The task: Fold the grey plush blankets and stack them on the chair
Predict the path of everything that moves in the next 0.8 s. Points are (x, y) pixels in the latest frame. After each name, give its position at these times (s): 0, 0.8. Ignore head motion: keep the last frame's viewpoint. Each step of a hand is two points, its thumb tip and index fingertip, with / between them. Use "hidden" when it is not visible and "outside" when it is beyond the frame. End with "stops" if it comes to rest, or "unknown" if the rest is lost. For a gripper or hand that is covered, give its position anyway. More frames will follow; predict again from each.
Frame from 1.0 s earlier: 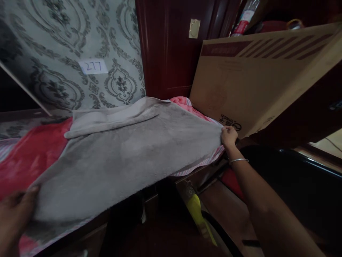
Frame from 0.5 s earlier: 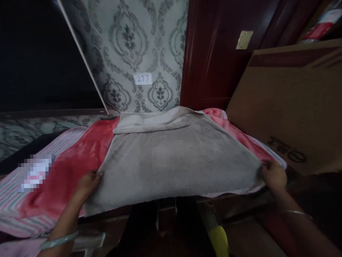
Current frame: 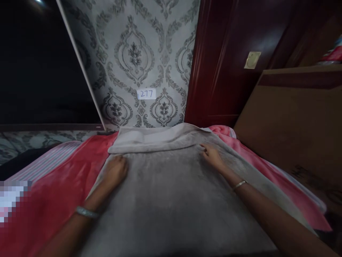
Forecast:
grey plush blanket: (163, 186) (172, 170)
left hand: (125, 166)/(127, 165) (144, 142)/(143, 138)
right hand: (203, 152)/(198, 145) (196, 122)/(198, 113)

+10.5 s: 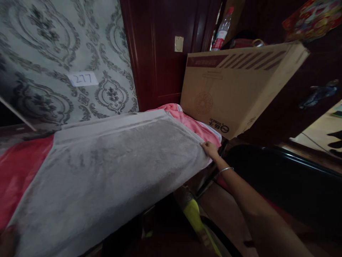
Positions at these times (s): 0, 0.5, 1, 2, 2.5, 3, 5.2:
grey plush blanket: (110, 175) (114, 170) (122, 161) (132, 157) (137, 157) (142, 160) (114, 169)
right hand: (200, 142)/(202, 146) (201, 142)/(202, 147) (183, 128)/(185, 132) (170, 120)/(172, 122) unknown

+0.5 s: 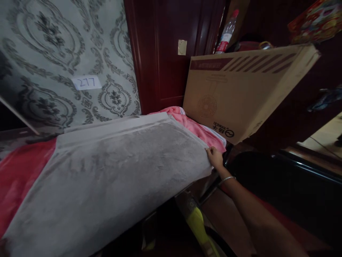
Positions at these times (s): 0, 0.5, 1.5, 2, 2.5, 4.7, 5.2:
grey plush blanket: (115, 175) (123, 166) (134, 161) (139, 161) (144, 165) (116, 174) (120, 177)
right hand: (205, 147)/(207, 152) (186, 132)/(188, 136) (173, 123)/(175, 125) unknown

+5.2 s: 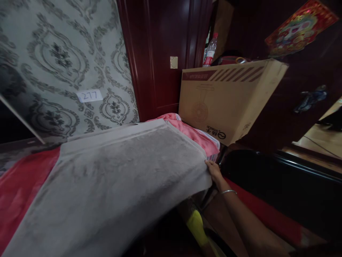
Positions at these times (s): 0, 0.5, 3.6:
grey plush blanket: (120, 182) (118, 174) (144, 172)
right hand: (204, 160)/(205, 164) (189, 147)/(188, 142) (166, 136)/(167, 134)

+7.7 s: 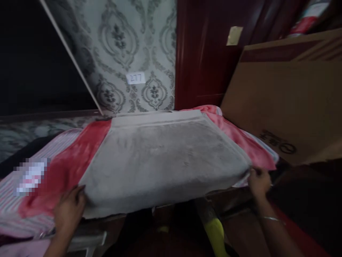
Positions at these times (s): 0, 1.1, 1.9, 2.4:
grey plush blanket: (163, 158) (154, 155) (160, 148) (164, 146)
right hand: (248, 164)/(247, 164) (200, 148)/(200, 141) (191, 128)/(191, 124) (193, 122)/(194, 119)

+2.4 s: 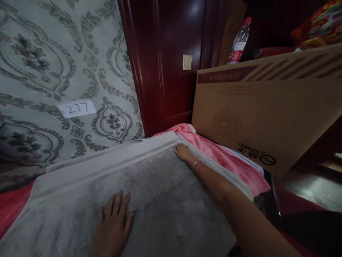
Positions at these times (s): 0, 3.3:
grey plush blanket: (142, 203) (144, 226)
right hand: (173, 151)/(173, 146) (227, 198)/(221, 185)

